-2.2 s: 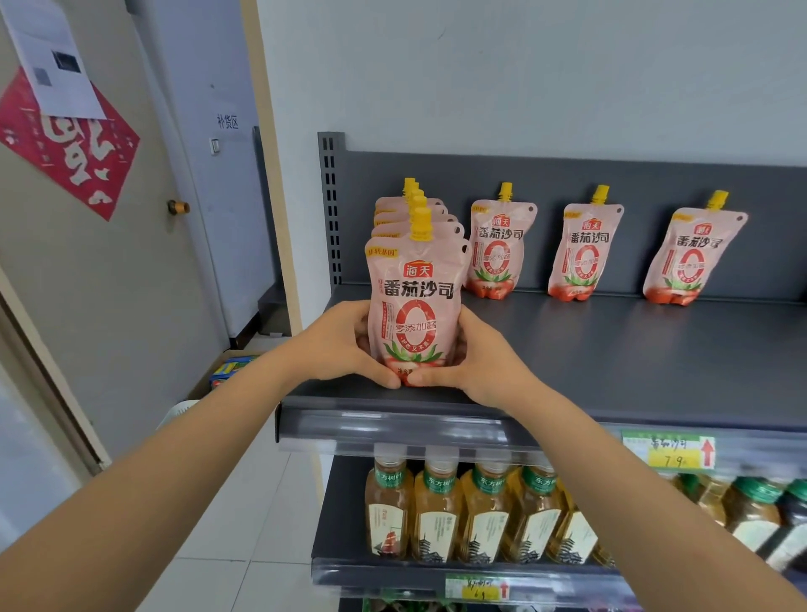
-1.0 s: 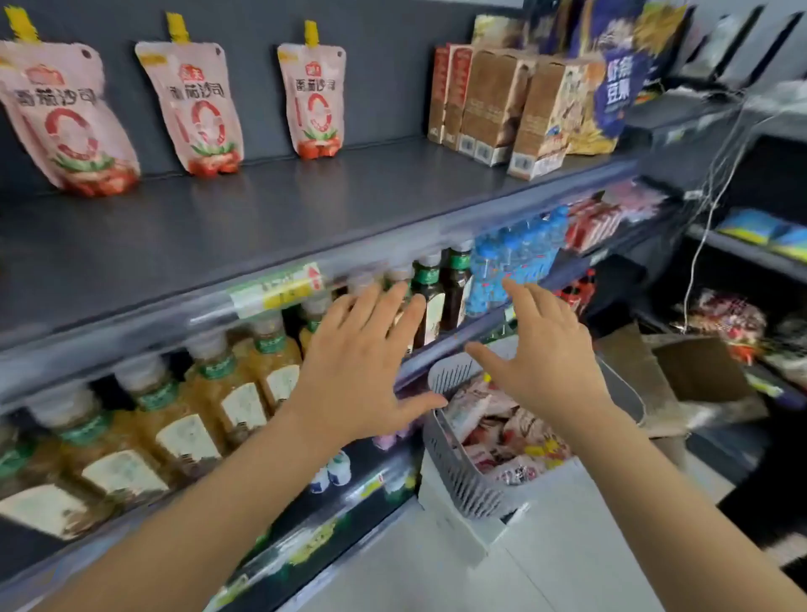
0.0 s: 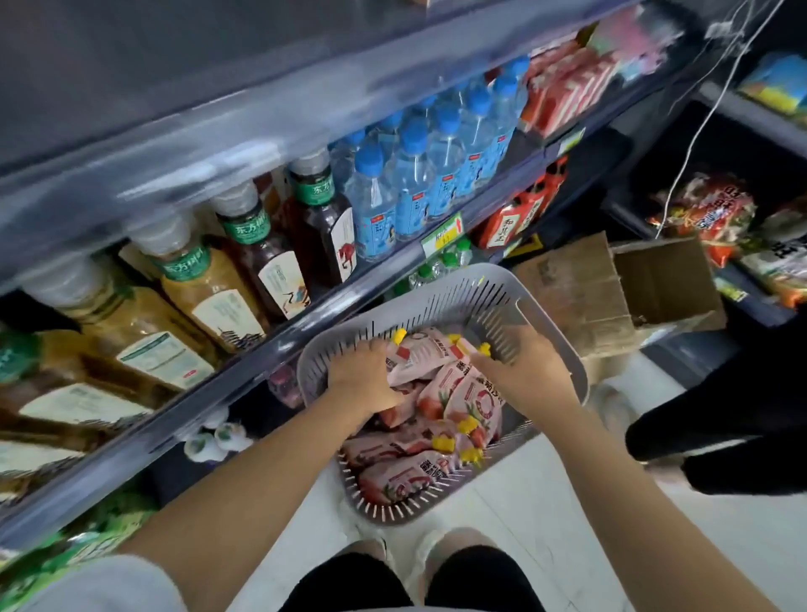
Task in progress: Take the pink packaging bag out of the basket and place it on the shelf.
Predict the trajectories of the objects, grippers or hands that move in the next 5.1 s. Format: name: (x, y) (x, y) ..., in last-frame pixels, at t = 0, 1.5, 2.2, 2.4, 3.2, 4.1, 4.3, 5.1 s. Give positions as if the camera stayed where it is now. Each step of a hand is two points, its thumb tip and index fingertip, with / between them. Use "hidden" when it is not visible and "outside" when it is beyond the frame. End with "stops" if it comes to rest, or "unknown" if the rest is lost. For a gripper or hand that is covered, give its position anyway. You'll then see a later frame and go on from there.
pink ketchup pouch: hidden (416, 368) (429, 359) (429, 360) (235, 527) hidden hidden hidden
pink ketchup pouch: (473, 399) (491, 356) (491, 371) (499, 372) (400, 460) hidden hidden hidden
left hand: (405, 396)/(383, 341) (371, 372)/(361, 351) (436, 408)/(389, 336) (441, 403)/(374, 339) (324, 510)/(173, 409) unknown
right hand: (469, 352)/(500, 332) (460, 374)/(500, 318) (477, 346)/(456, 360) (489, 341)/(467, 357) (349, 501)/(404, 333) unknown

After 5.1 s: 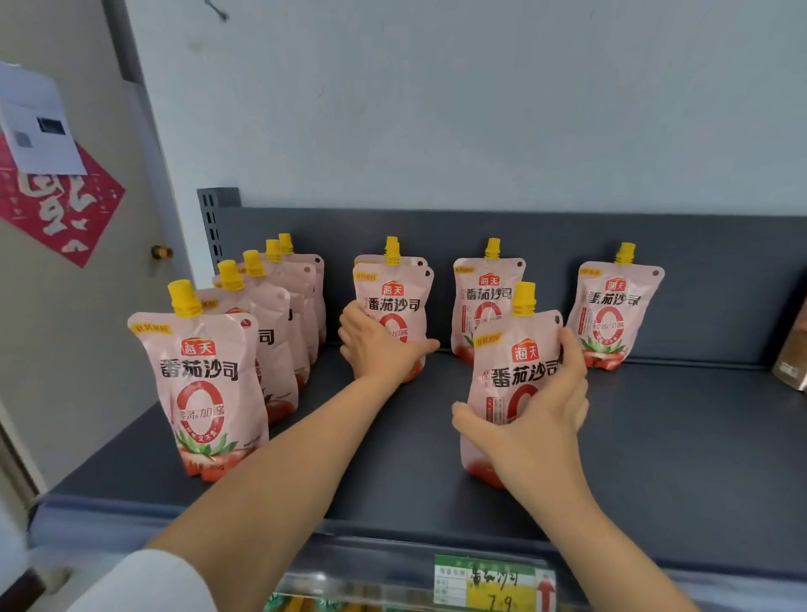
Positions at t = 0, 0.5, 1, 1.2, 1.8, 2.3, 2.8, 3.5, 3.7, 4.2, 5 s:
pink ketchup pouch: (392, 313) (391, 313) (395, 313) (396, 313) (393, 271) (393, 271) (393, 271) (393, 271) (393, 271) (393, 271) hidden
pink ketchup pouch: (511, 394) (507, 398) (510, 403) (511, 404) (461, 379) (389, 334) (397, 333) (394, 337) (394, 338) (387, 353) hidden
left hand: (434, 332)/(362, 300) (432, 332)/(358, 299) (433, 334)/(364, 305) (435, 332)/(366, 306) (411, 382)/(405, 342) (357, 341)/(366, 330) (395, 396)/(378, 332) (396, 403)/(373, 332) (401, 400)/(358, 328) (589, 532)/(522, 372) outside
right hand: (454, 411)/(553, 321) (439, 438)/(536, 345) (444, 441)/(541, 346) (441, 442)/(541, 349) (435, 384)/(487, 342) (380, 338)/(412, 311) (370, 366)/(421, 313) (370, 385)/(420, 317) (388, 390)/(443, 324) (667, 512)/(764, 432) outside

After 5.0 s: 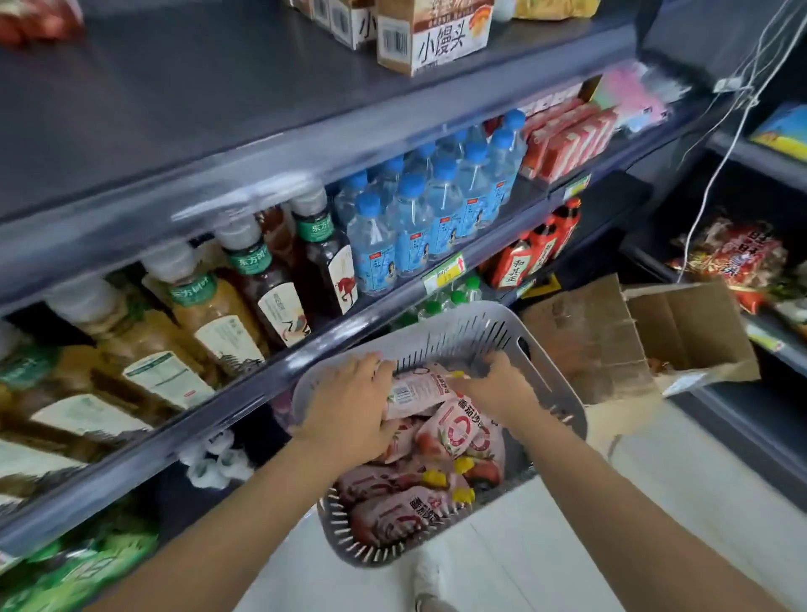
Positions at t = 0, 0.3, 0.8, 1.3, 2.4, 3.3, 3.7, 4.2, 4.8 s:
pink ketchup pouch: (414, 392) (414, 392) (421, 383) (422, 387) (413, 402) (414, 400) (424, 389) (271, 454) hidden
pink ketchup pouch: (450, 427) (450, 424) (453, 419) (463, 415) (476, 414) (470, 409) (483, 405) (415, 429) hidden
left hand: (403, 413)/(394, 361) (404, 420)/(387, 368) (412, 414)/(402, 372) (414, 410)/(407, 374) (420, 431)/(390, 384) (426, 440)/(392, 376) (437, 431)/(397, 361) (333, 459)/(242, 343) unknown
right hand: (445, 375)/(487, 359) (439, 411)/(451, 412) (424, 397)/(472, 427) (431, 400)/(455, 417) (441, 417)/(510, 395) (439, 413)/(505, 389) (447, 412)/(513, 381) (370, 430)/(469, 343) unknown

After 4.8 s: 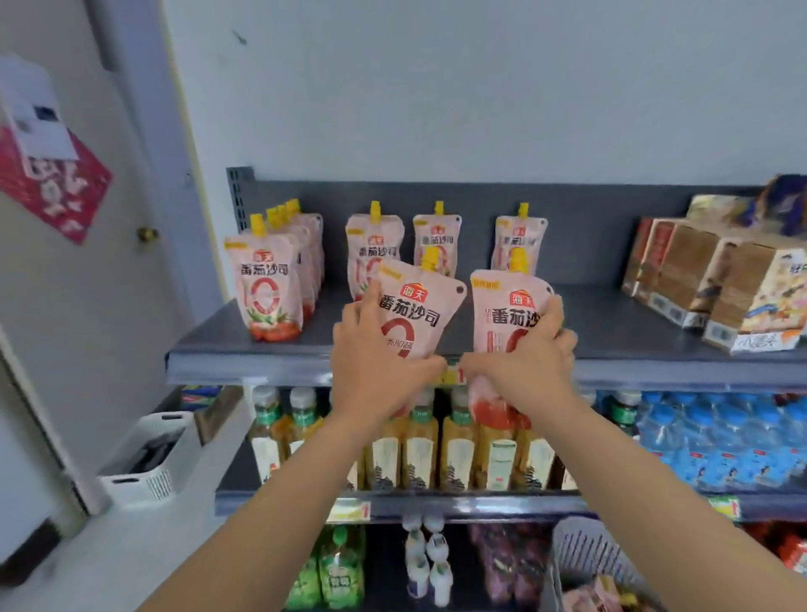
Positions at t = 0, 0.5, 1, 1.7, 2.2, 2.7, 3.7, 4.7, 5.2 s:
pink ketchup pouch: (407, 326) (386, 245) (390, 259) (377, 258) (340, 224) (340, 224) (340, 224) hidden hidden
pink ketchup pouch: (507, 341) (468, 268) (464, 280) (447, 289) (402, 285) (362, 284) (366, 284) hidden hidden
left hand: (442, 357)/(379, 276) (407, 272)/(343, 229) (410, 276)/(352, 256) (408, 291)/(347, 255) (370, 284)/(382, 281) (340, 279)/(352, 271) (362, 310)/(343, 270) (665, 570)/(669, 507) outside
right hand: (459, 358)/(555, 292) (436, 286)/(499, 219) (435, 297)/(489, 235) (414, 305)/(476, 248) (366, 297)/(434, 247) (333, 310)/(392, 245) (363, 325)/(390, 277) (731, 541)/(764, 526) outside

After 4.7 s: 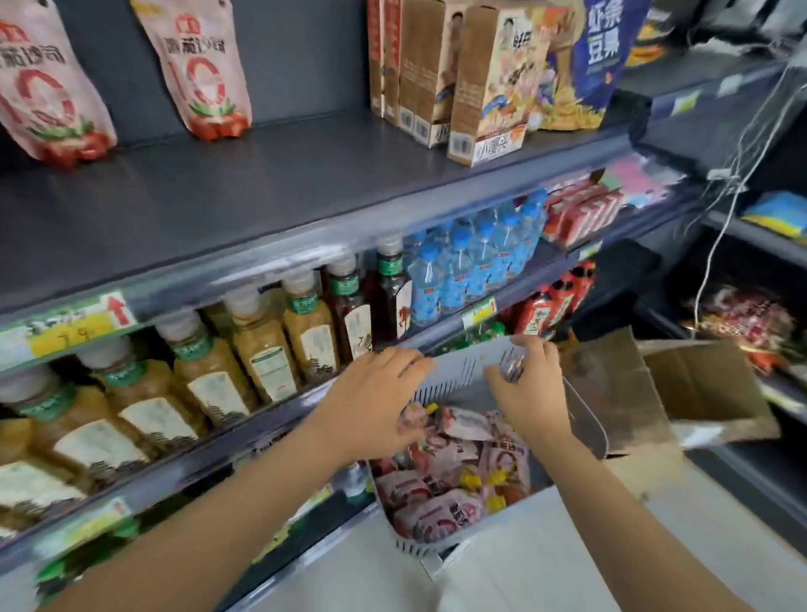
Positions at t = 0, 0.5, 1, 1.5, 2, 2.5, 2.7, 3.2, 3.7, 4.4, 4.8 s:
pink ketchup pouch: hidden (448, 443) (431, 461) (432, 442) (422, 455) (423, 451) (423, 448) (422, 449) (425, 449) (433, 432) (434, 427)
pink ketchup pouch: (506, 462) (506, 462) (508, 460) (507, 467) (510, 464) (507, 465) (508, 467) (505, 466) (515, 464) (529, 425) (516, 424)
left hand: (438, 428)/(437, 360) (446, 467)/(448, 440) (433, 439)/(429, 452) (424, 396)/(424, 414) (414, 423)/(405, 425) (418, 453)/(396, 432) (420, 451)/(396, 430) (423, 452)/(399, 428) (435, 490)/(401, 425) (462, 473)/(409, 413) (453, 448)/(444, 422)
right hand: (488, 363)/(510, 336) (513, 398)/(523, 387) (506, 415)/(515, 411) (498, 434)/(508, 442) (496, 456)/(510, 454) (468, 457)/(512, 449) (468, 458)/(513, 454) (476, 468)/(527, 439) (485, 450)/(500, 457) (512, 412)/(515, 425) (509, 407)/(497, 413)

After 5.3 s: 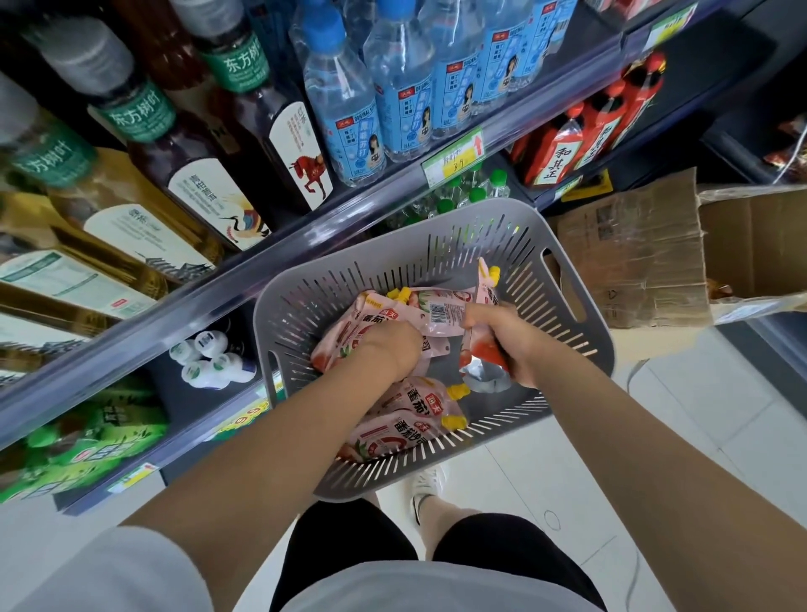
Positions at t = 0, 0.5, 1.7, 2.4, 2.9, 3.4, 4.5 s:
pink ketchup pouch: (484, 337) (499, 324) hidden hidden hidden hidden hidden
left hand: (402, 348)/(400, 345) (415, 371)/(357, 309) unknown
right hand: (458, 327)/(477, 315) (454, 338)/(514, 297) unknown

